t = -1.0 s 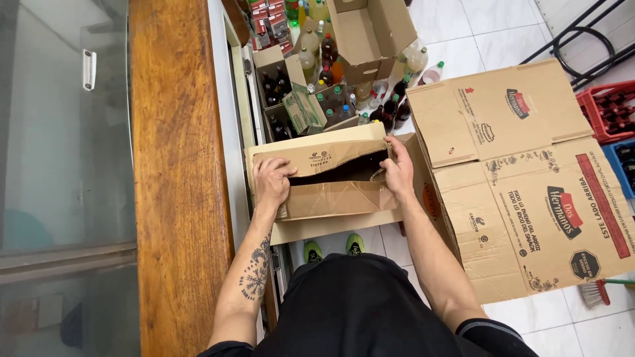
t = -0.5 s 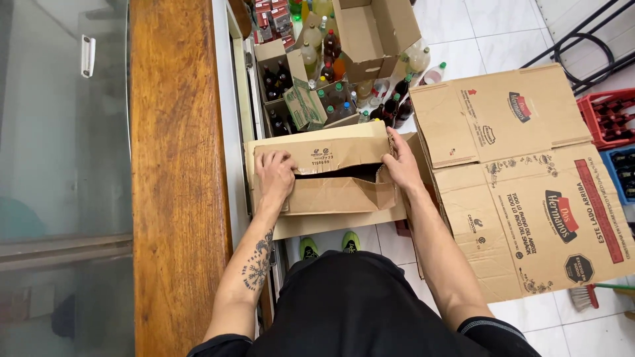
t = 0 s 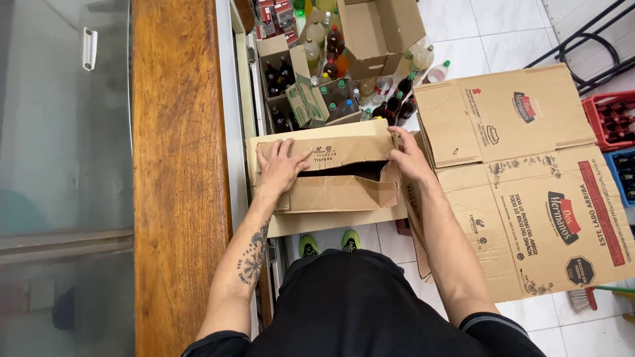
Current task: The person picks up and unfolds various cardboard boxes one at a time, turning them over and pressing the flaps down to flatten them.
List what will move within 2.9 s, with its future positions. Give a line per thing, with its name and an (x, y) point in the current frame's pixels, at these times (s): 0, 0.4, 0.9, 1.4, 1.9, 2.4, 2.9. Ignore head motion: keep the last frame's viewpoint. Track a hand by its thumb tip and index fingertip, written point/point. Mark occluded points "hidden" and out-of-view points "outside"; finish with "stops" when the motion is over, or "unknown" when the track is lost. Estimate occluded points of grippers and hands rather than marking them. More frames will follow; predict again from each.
left hand: (307, 164)/(309, 154) (309, 167)/(310, 151) (310, 168)/(310, 146) (308, 172)/(306, 148) (281, 172)/(251, 155) (266, 170)/(261, 168) (274, 197)/(263, 206)
right hand: (388, 157)/(387, 128) (386, 160)/(392, 130) (377, 160)/(385, 130) (351, 157)/(377, 133) (363, 162)/(383, 152) (368, 163)/(382, 153) (390, 137)/(380, 148)

